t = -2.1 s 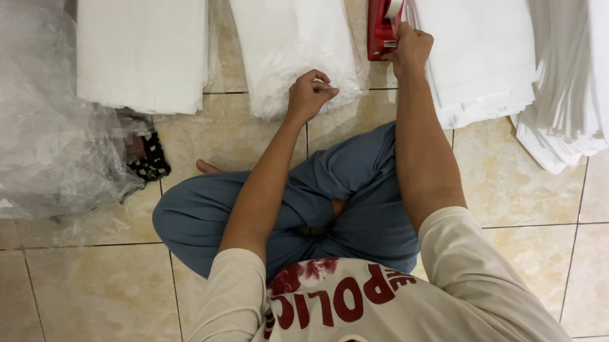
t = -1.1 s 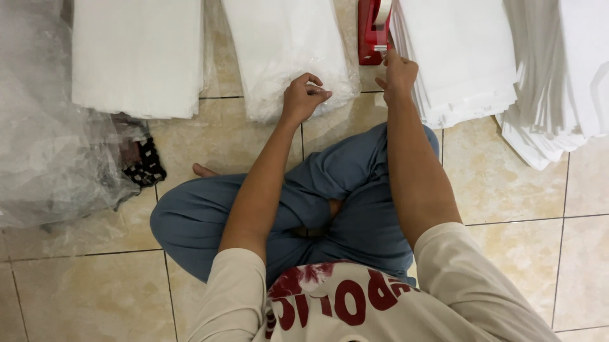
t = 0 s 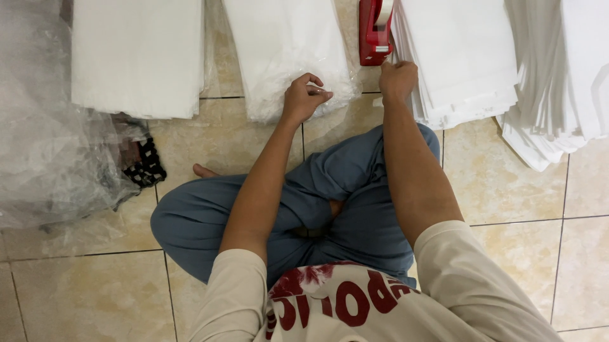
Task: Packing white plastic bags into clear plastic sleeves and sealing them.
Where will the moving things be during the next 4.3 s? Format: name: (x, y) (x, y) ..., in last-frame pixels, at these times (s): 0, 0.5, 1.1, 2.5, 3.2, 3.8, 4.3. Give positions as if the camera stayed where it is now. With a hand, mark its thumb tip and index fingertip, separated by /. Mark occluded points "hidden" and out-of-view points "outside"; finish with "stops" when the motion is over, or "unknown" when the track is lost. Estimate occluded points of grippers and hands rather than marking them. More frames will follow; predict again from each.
strip of clear tape: (383, 57) (379, 52) (340, 83) (326, 96) (332, 95) (338, 98) (332, 92)
right hand: (386, 65)/(391, 74) (376, 50)/(377, 66) (346, 85)/(335, 79) (331, 106)/(324, 78) (340, 95)/(344, 99) (344, 99)/(348, 97) (343, 86)/(351, 89)

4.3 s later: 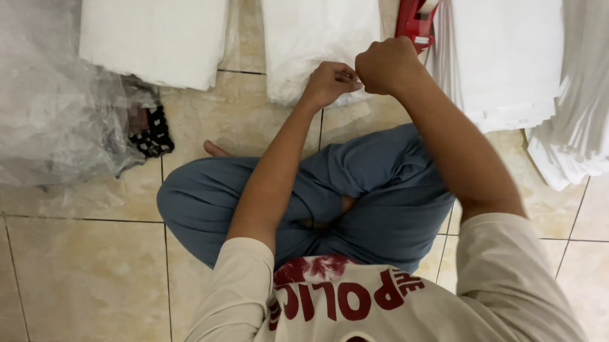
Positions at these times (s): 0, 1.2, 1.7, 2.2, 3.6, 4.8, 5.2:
strip of clear tape: (361, 82) (360, 78) (374, 80) (365, 77) (365, 56) (364, 42) (361, 46)
left hand: (364, 86)/(359, 83) (365, 88)/(359, 81) (365, 89)/(359, 82) (365, 88)/(360, 81) (357, 81)/(359, 60) (368, 59)/(358, 43) (363, 57)/(357, 54)
right hand: (374, 77)/(381, 82) (369, 71)/(374, 48) (387, 75)/(388, 63) (364, 68)/(363, 70) (374, 40)/(372, 41) (371, 41)/(371, 42) (368, 40)/(370, 40)

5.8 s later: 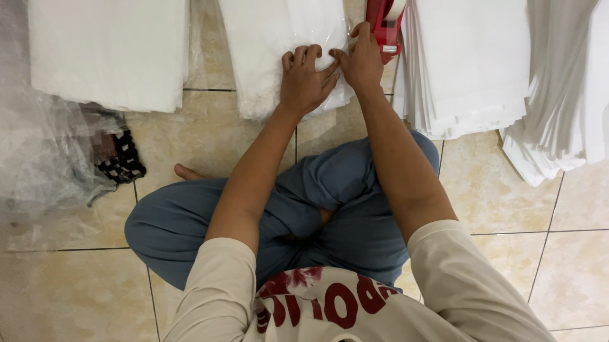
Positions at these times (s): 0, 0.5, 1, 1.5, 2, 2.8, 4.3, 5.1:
stack of white bags in clear sleeve: (287, 48) (287, 42) (283, 29) (280, 36) stops
left hand: (336, 71)/(338, 60) (333, 65)/(336, 64) (289, 47)/(295, 42) (282, 94)/(286, 78) (239, 126)/(230, 104) (249, 122)/(242, 101) (249, 111)/(242, 94) (249, 113)/(241, 94)
right hand: (334, 50)/(354, 39) (326, 49)/(350, 34) (324, 49)/(347, 40) (375, 38)/(373, 25) (384, 33)/(391, 37) (382, 59)/(388, 40) (396, 52)/(402, 57) (388, 62)/(387, 59)

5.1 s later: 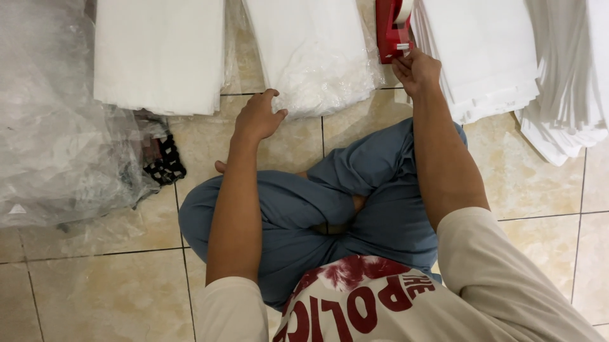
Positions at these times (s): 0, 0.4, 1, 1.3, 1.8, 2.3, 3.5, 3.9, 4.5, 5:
strip of clear tape: (404, 52) (403, 55) (399, 62) (365, 78) (336, 98) (320, 115) (310, 108) (306, 111) (303, 109) (307, 105)
left hand: (287, 109)/(277, 94) (286, 109)/(276, 94) (281, 105)/(272, 88) (288, 108)/(276, 92) (277, 97)/(273, 98) (278, 98)/(282, 94) (286, 102)/(290, 93) (286, 102)/(289, 94) (288, 102)/(289, 93) (290, 102)/(294, 98)
right hand: (407, 55)/(406, 53) (398, 56)/(409, 66) (391, 66)/(402, 77) (358, 78)/(368, 82) (334, 105)/(343, 105) (320, 122)/(328, 119) (313, 119)/(324, 115) (309, 122)/(319, 118) (306, 119)/(317, 115) (310, 116)/(319, 111)

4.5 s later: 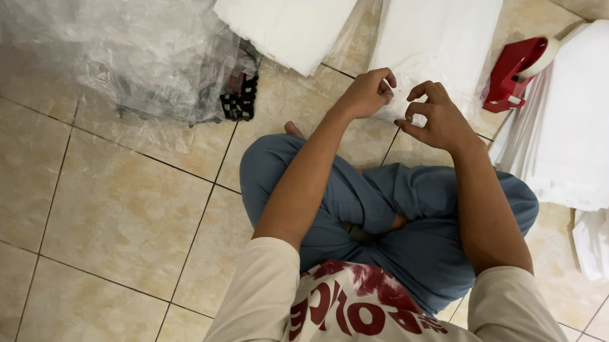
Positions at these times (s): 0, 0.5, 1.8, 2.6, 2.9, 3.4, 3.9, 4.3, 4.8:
stack of white bags in clear sleeve: (434, 49) (435, 45) (437, 46) (438, 47) (439, 45) (437, 39) (436, 34) (436, 40) (434, 41)
strip of clear tape: (401, 111) (406, 110) (396, 92) (392, 86) (391, 84) (394, 71) (389, 66) (386, 66) (381, 70)
left hand: (388, 98)/(394, 91) (390, 99)/(394, 97) (379, 94)/(388, 96) (388, 92)/(386, 87) (382, 88)/(383, 90) (383, 82)/(385, 80) (378, 77)/(378, 75) (375, 76)/(376, 74) (377, 80)/(370, 73)
right hand: (398, 122)/(411, 123) (403, 121)/(415, 120) (398, 107)/(405, 101) (400, 83)/(399, 65) (400, 82)/(406, 77) (403, 61)/(406, 59) (400, 58)/(401, 57) (392, 59)/(410, 50) (382, 64)/(407, 47)

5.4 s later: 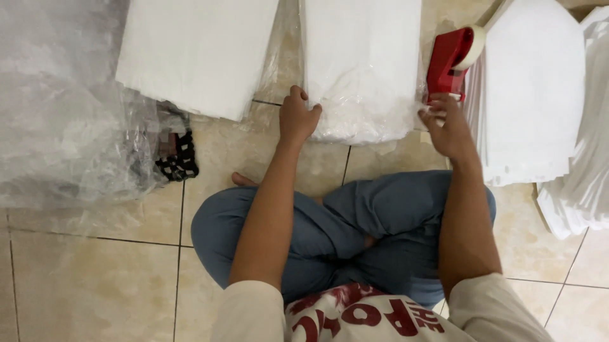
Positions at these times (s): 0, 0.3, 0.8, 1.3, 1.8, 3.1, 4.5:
stack of white bags in clear sleeve: (363, 62) (362, 60) (368, 66) (367, 76) (390, 92) (344, 79) (353, 66)
left hand: (318, 107)/(306, 100) (317, 107)/(304, 100) (319, 102)/(303, 82) (298, 96)/(309, 81) (280, 103)/(327, 87) (306, 99)/(276, 87) (324, 86)/(296, 58)
right hand: (422, 114)/(434, 99) (403, 107)/(422, 94) (405, 107)/(436, 75) (436, 151)/(430, 88) (447, 124)/(461, 98) (390, 92)/(406, 78) (373, 84)/(401, 48)

